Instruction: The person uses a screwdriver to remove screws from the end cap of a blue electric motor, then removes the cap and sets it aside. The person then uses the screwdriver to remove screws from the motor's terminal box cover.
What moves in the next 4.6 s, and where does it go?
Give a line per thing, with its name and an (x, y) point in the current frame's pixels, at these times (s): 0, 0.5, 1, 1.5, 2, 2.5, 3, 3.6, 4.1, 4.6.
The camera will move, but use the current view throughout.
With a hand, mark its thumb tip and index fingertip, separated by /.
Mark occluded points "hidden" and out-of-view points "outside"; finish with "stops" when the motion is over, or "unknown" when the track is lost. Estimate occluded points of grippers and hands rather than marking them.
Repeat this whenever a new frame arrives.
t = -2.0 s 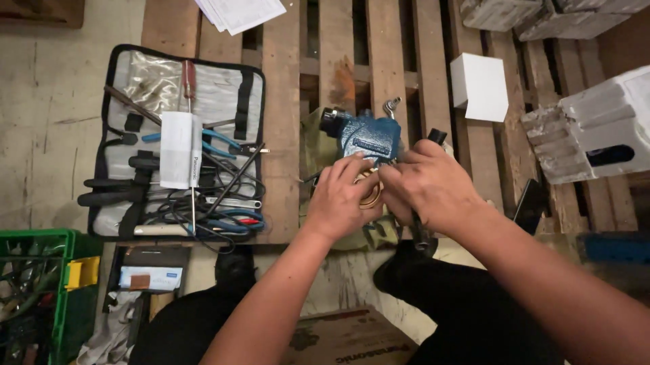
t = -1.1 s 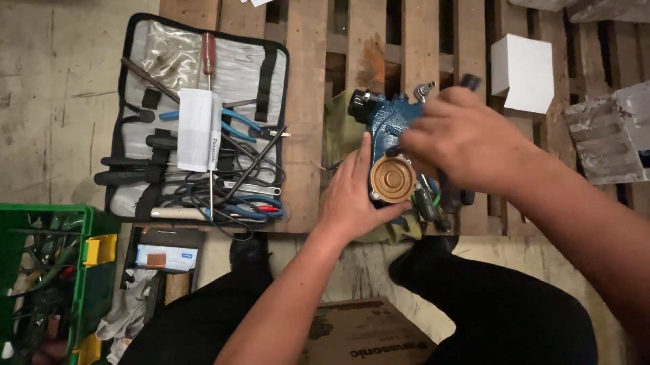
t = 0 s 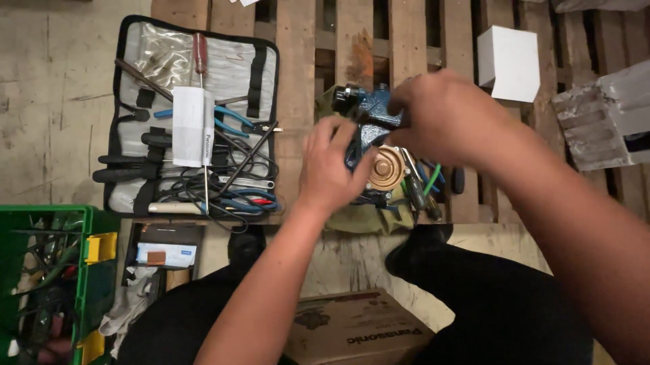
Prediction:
black three-way socket wrench: (398, 122) (395, 128) (392, 126) (392, 131) (394, 126) (385, 140) (397, 132) (399, 126) (402, 131) (408, 116)
blue pump motor with brass end cap: (378, 144) (373, 145) (371, 142) (372, 143) (365, 145) (365, 145) (365, 145) (365, 145) (365, 145) (371, 140)
left hand: (373, 149)/(359, 127) (394, 143)/(397, 130) (388, 165)/(384, 130) (375, 145)/(382, 128) (389, 148)/(387, 149) (390, 148)/(383, 155) (397, 153)/(394, 137) (395, 138)/(399, 126) (397, 142)/(402, 129) (389, 190)/(365, 125)
right hand: (392, 141)/(393, 125) (475, 119)/(378, 105) (374, 100)/(412, 138) (378, 152)/(399, 128) (357, 107)/(415, 139) (397, 164)/(392, 135) (373, 105)/(400, 123) (402, 133)/(446, 148) (468, 125)/(370, 120) (377, 130)/(402, 128)

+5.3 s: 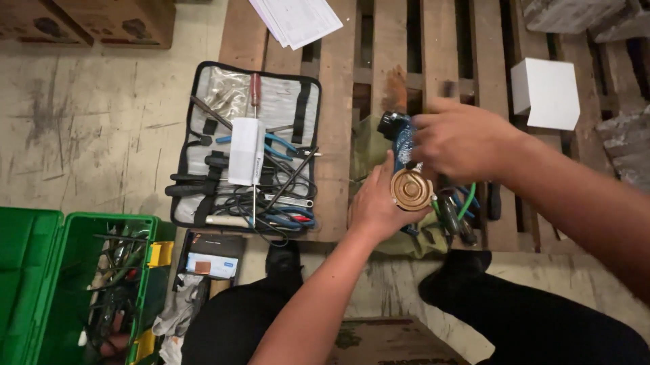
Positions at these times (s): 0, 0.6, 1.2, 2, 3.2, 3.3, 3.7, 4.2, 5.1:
black three-way socket wrench: (439, 142) (466, 151) (435, 141) (455, 189) (435, 192) stops
left hand: (432, 209)/(388, 150) (442, 208)/(388, 156) (438, 205)/(385, 155) (430, 213)/(389, 152) (434, 218)/(406, 168) (433, 215)/(417, 183) (427, 207)/(422, 199) (418, 219)/(395, 172) (420, 208)/(418, 196)
right hand: (431, 165)/(439, 170) (422, 169)/(455, 167) (410, 151)/(428, 158) (441, 217)/(441, 209) (430, 205)/(439, 198) (440, 195)/(449, 192) (453, 187)/(457, 169) (426, 192)/(454, 212) (424, 200)/(457, 206)

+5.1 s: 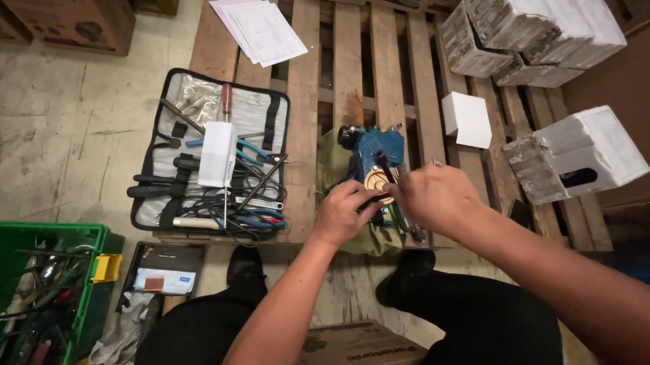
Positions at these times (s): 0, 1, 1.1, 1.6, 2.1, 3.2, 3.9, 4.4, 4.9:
black three-way socket wrench: (394, 188) (404, 185) (403, 188) (406, 175) (402, 187) (395, 183) (389, 194) (407, 188) (391, 189)
left hand: (381, 203)/(380, 193) (394, 213)/(370, 151) (394, 214)/(374, 157) (389, 198)/(380, 149) (381, 187)/(375, 157) (379, 207)/(371, 158) (373, 202)/(370, 163) (383, 212)/(372, 162) (383, 204)/(365, 169)
right hand: (387, 193)/(411, 199) (387, 198)/(402, 182) (385, 198)/(400, 186) (384, 176)/(398, 175) (390, 199)/(397, 189) (367, 193)/(384, 178) (368, 187)/(368, 165) (381, 194)/(383, 190) (373, 181)/(370, 167)

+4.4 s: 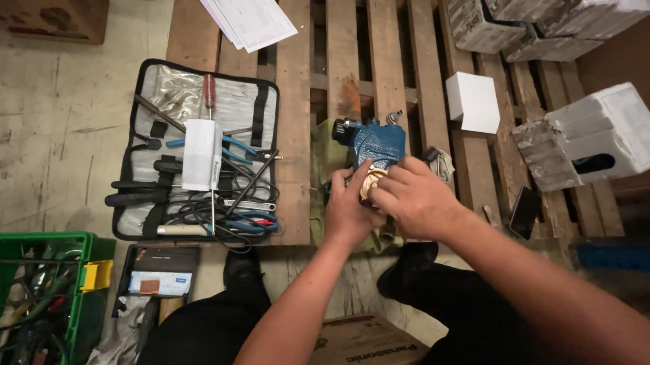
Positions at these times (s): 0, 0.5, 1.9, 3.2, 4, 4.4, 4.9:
black three-way socket wrench: (406, 195) (389, 193) (448, 189) (451, 162) (411, 159) (388, 163) (400, 150)
left hand: (380, 215)/(367, 161) (381, 206)/(361, 168) (385, 212)/(375, 161) (396, 210)/(362, 154) (395, 211)/(366, 155) (395, 218)/(365, 169) (395, 209)/(365, 165)
right hand: (376, 203)/(379, 196) (369, 184)/(365, 168) (416, 192)/(429, 194) (418, 169)/(435, 171) (386, 160)/(400, 162) (363, 163)/(376, 165) (372, 141)/(389, 155)

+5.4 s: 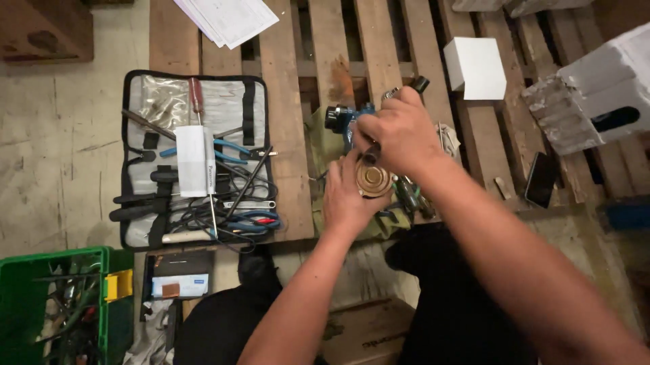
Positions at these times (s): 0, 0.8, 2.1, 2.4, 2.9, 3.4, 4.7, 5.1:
black three-way socket wrench: (388, 127) (426, 173) (396, 186) (390, 187) (367, 180) (373, 177) (419, 160) (450, 141)
left hand: (391, 194)/(360, 150) (391, 202)/(363, 144) (378, 208)/(359, 150) (374, 202)/(359, 154) (378, 203)/(351, 166) (374, 192)/(348, 167) (394, 196)/(369, 148) (389, 196)/(360, 146)
right hand: (357, 128)/(374, 136) (394, 184)/(407, 185) (361, 190)/(380, 193) (353, 198)/(361, 195) (334, 207)/(349, 194) (341, 196)/(356, 188) (383, 164)/(399, 168) (404, 141)/(429, 152)

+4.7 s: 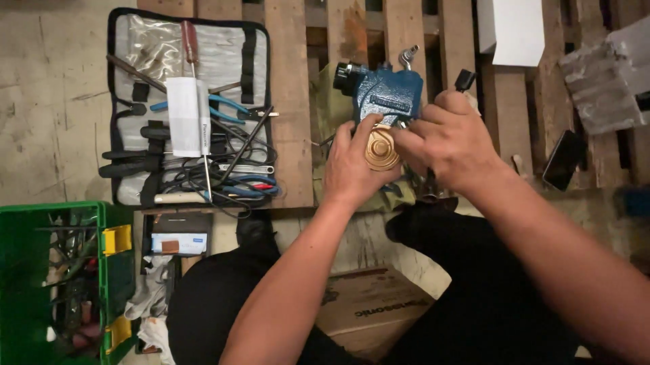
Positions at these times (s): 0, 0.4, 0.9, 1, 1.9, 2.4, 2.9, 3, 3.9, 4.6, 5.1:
black three-way socket wrench: (435, 137) (474, 117) (413, 107) (410, 97) (411, 153) (390, 160) (379, 155) (382, 153) (503, 159) (470, 180) (470, 179)
blue pump motor with brass end cap: (385, 123) (384, 125) (377, 124) (378, 124) (384, 126) (384, 124) (383, 124) (386, 122) (399, 123) (402, 123) (396, 126)
left hand: (402, 174)/(379, 119) (396, 174)/(369, 116) (395, 172)/(365, 115) (398, 171)/(365, 118) (386, 183)/(371, 119) (377, 179)/(369, 118) (377, 174)/(363, 123) (380, 170)/(367, 124) (411, 168)/(386, 120) (415, 163)/(388, 122) (376, 145)/(374, 130)
right hand: (393, 138)/(411, 144) (420, 113)/(448, 128) (390, 102)/(394, 119) (382, 107)/(393, 120) (367, 151)/(390, 157) (349, 188)/(362, 174) (331, 153)/(344, 153) (337, 162)/(360, 160) (497, 165)/(494, 155) (463, 186)/(462, 175) (479, 181)/(481, 174)

